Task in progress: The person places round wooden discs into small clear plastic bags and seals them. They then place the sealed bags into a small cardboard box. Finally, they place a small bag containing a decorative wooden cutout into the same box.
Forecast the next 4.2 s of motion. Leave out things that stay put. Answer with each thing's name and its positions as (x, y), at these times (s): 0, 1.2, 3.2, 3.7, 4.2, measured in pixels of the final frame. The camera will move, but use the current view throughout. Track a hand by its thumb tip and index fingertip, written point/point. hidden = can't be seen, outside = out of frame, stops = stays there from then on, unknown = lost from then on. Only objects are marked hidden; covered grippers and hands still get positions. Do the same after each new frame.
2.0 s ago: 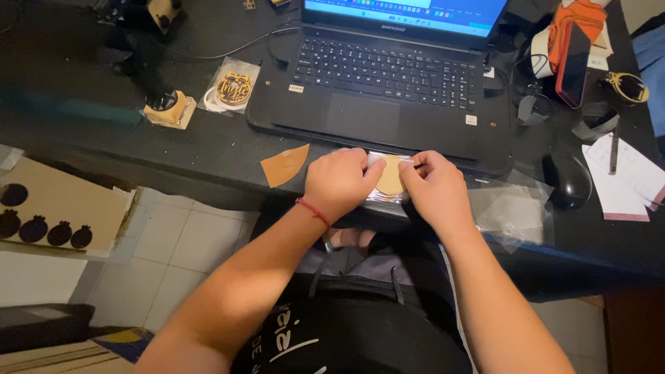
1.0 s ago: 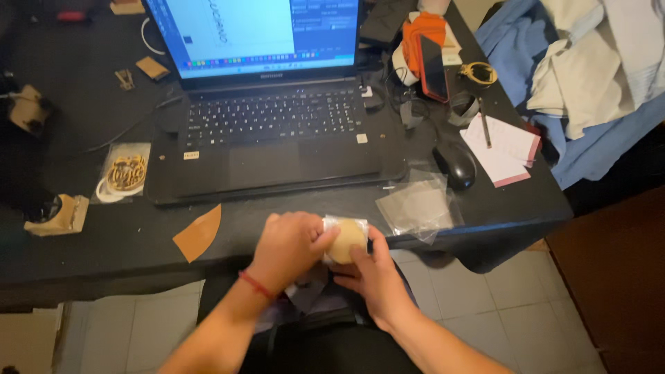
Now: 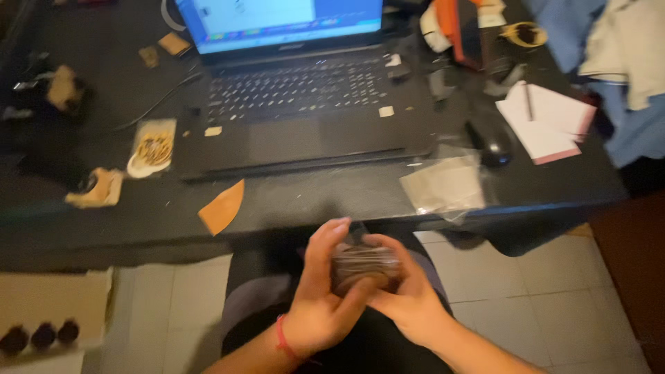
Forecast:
stack of bagged wooden discs: (364, 267) (354, 334) (340, 299) (352, 321) (363, 343)
left hand: (365, 280)/(344, 231) (329, 309)/(342, 325) (323, 324)/(335, 311) unknown
right hand: (359, 294)/(367, 242) (367, 358)/(356, 299) (374, 273)/(355, 270) unknown

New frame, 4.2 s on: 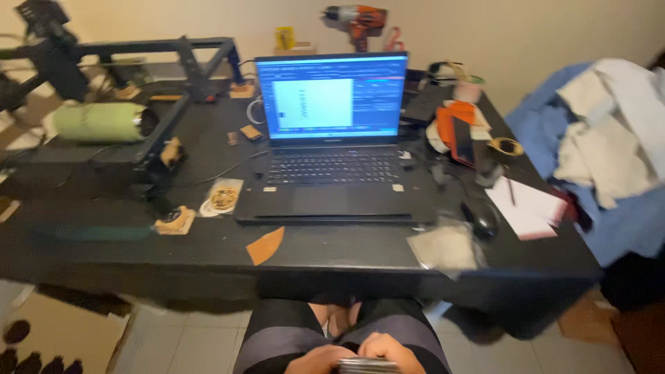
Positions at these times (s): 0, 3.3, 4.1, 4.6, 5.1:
stack of bagged wooden discs: (368, 366) hidden (426, 256) (440, 337) (400, 274)
small brown box with hinged lid: hidden outside (334, 241) (332, 247) (337, 257)
left hand: (348, 368)/(362, 359) (324, 20)/outside (319, 258)/(355, 199) (326, 264)/(329, 198) (309, 279)/(292, 217)

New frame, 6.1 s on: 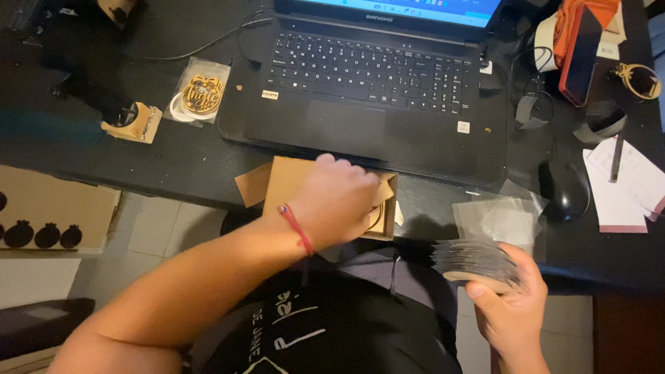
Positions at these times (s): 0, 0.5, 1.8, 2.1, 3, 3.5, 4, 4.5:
stack of bagged wooden discs: (475, 264) (475, 270) (418, 207) (385, 217) (371, 223) stops
flat notched wooden piece: (381, 192) (382, 180) hidden (361, 183) stops
left hand: (363, 208)/(358, 202) (356, 177)/(379, 184) (361, 219)/(391, 171) (326, 190)/(361, 168) (365, 250)/(364, 203) (356, 256)/(354, 206) (200, 106)/(181, 86) (192, 88)/(171, 52)
right hand: (472, 286)/(495, 248) (474, 291)/(492, 253) (403, 229)/(427, 197) (368, 234)/(388, 208) (377, 246)/(386, 204) (389, 250)/(385, 209) (412, 239)/(416, 184) (454, 246)/(458, 213)

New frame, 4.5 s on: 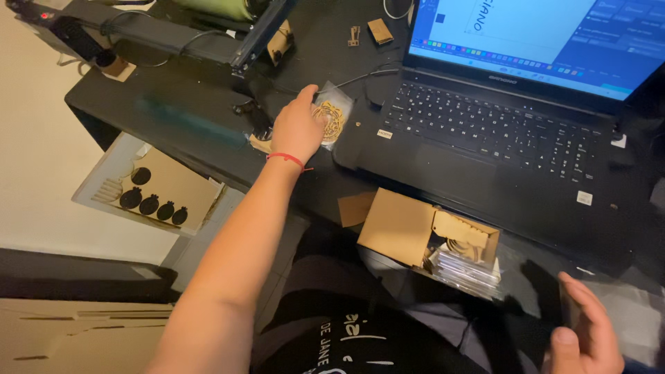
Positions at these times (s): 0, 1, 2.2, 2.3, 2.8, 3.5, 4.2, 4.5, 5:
bagged wooden name ornament with bow: (329, 121) (320, 116) outside outside outside outside hidden hidden hidden
left hand: (323, 118)/(314, 88) (317, 119)/(311, 111) outside/(428, 346) outside outside outside (333, 125)/(319, 112) (332, 116)/(322, 85) (329, 117)/(329, 125)
right hand: (563, 322)/(571, 287) (542, 338)/(551, 310) outside/(483, 328) outside/(476, 333) outside outside/(427, 369) outside/(462, 361) outside/(463, 364) outside

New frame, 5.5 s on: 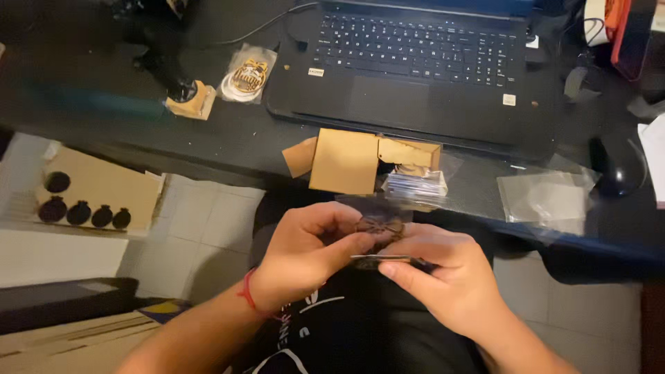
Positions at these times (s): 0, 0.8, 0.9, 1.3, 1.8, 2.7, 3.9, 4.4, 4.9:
bagged wooden name ornament with bow: (382, 260) (397, 290) (398, 292) (403, 303) (403, 308) (403, 310) (403, 302) (402, 316) (402, 313)
bagged wooden name ornament with bow: (379, 228) (377, 269) (378, 270) (383, 279) (390, 286) (385, 283) (397, 279) (391, 287) (399, 292)
left hand: (369, 239)/(363, 234) (377, 256)/(367, 260) (375, 252)/(376, 251) (373, 257)/(388, 241) (367, 272)/(393, 253) (376, 259)/(389, 238) (372, 286)/(383, 269) (379, 297)/(381, 286) (386, 299)/(383, 304)
right hand: (383, 267)/(383, 261) (403, 295)/(398, 288) (403, 299)/(400, 290) (405, 307)/(402, 299) (404, 313)/(403, 309) (408, 314)/(402, 310) (400, 310)/(395, 298) (400, 320)/(397, 310) (409, 320)/(402, 315)

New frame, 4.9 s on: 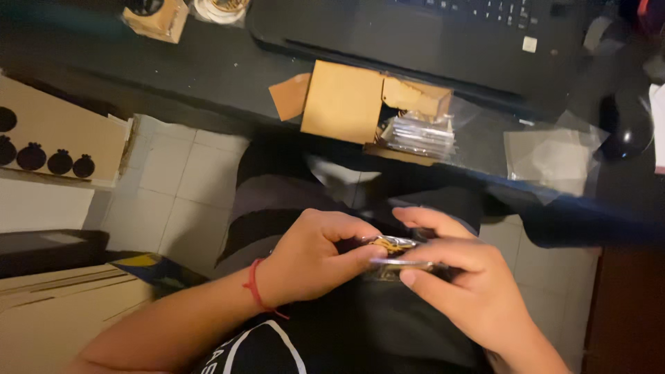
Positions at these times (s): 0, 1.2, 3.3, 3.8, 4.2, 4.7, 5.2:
bagged wooden name ornament with bow: (397, 266) (383, 279) hidden hidden hidden hidden hidden
bagged wooden name ornament with bow: (393, 245) (383, 261) hidden hidden hidden hidden hidden
bagged wooden name ornament with bow: (226, 3) (226, 3) (226, 3) outside stops
left hand: (382, 251)/(377, 256) (370, 276)/(372, 268) outside outside outside outside outside

